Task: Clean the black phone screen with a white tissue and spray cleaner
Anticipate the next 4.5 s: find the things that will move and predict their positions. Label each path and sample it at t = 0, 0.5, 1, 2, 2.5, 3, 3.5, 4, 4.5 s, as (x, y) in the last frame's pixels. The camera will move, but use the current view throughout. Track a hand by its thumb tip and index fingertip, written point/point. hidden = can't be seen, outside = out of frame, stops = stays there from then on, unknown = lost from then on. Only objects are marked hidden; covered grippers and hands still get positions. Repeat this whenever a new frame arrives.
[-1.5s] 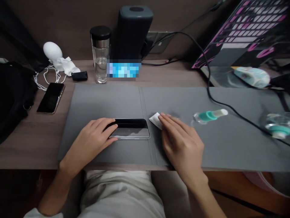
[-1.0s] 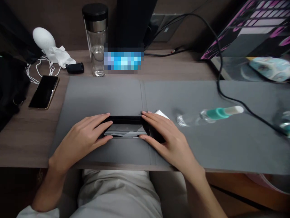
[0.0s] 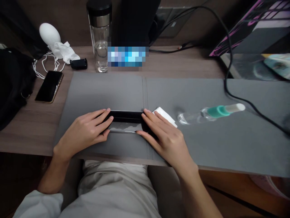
left hand: (106, 126)/(113, 119) (104, 127)/(112, 119) (103, 127)/(112, 119) (103, 127)/(113, 119) (102, 127)/(113, 118) (102, 126)/(113, 118) (102, 126)/(113, 117) (112, 132)/(114, 113) (110, 133)/(106, 109)
right hand: (139, 131)/(141, 113) (140, 131)/(140, 113) (140, 131)/(141, 113) (139, 131)/(141, 113) (139, 131)/(141, 112) (139, 131)/(140, 112) (140, 130)/(145, 109) (140, 130)/(150, 107) (140, 131)/(148, 109)

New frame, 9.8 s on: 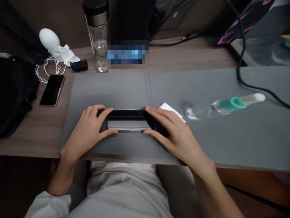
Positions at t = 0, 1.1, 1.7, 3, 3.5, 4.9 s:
folded white tissue: (171, 111) (171, 111) (163, 108) (146, 118) (141, 111) (131, 118)
right hand: (145, 130)/(146, 109) (155, 131)/(155, 106) (168, 116)/(162, 110) (142, 137)/(143, 120) (142, 129)/(138, 111) (128, 144)/(130, 117)

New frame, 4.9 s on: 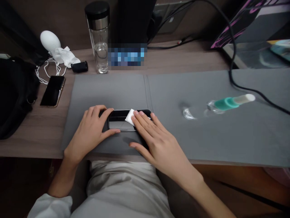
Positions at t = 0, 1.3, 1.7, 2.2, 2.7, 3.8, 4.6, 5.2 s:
folded white tissue: (131, 117) (111, 116) (109, 121) (107, 127) (128, 122) (108, 125) (136, 122) (126, 110)
left hand: (120, 131)/(113, 110) (119, 133)/(113, 106) (116, 130)/(114, 105) (115, 129)/(117, 106) (120, 134)/(118, 111) (115, 131)/(116, 107) (120, 132)/(116, 110) (119, 131)/(114, 107)
right hand: (129, 143)/(130, 116) (109, 144)/(110, 115) (106, 138)/(105, 116) (110, 149)/(106, 124) (136, 140)/(130, 120) (106, 151)/(106, 120) (144, 141)/(139, 121) (122, 132)/(125, 109)

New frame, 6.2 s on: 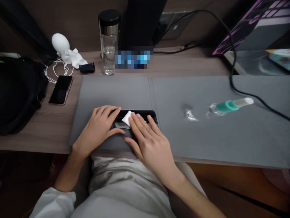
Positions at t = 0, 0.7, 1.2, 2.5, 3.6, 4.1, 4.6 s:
folded white tissue: (128, 119) (145, 119) (148, 122) (164, 110) (169, 112) stops
left hand: (124, 132)/(121, 110) (124, 130)/(121, 111) (123, 128)/(120, 114) (119, 126)/(122, 114) stops
right hand: (125, 137)/(128, 116) (140, 136)/(147, 115) (142, 141)/(151, 119) (147, 127)/(146, 109) stops

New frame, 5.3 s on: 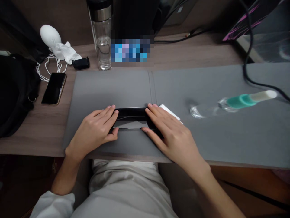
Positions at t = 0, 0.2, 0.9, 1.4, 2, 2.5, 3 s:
left hand: (113, 124)/(118, 112) (114, 125)/(119, 113) (114, 125)/(119, 113) (113, 125)/(120, 113) (114, 125)/(120, 113) (114, 124)/(120, 113) (118, 128)/(119, 112)
right hand: (144, 128)/(144, 109) (144, 128)/(144, 109) (145, 128)/(145, 107) (145, 128)/(145, 107) (145, 128)/(144, 107) (143, 129)/(150, 105) (146, 128)/(152, 105)

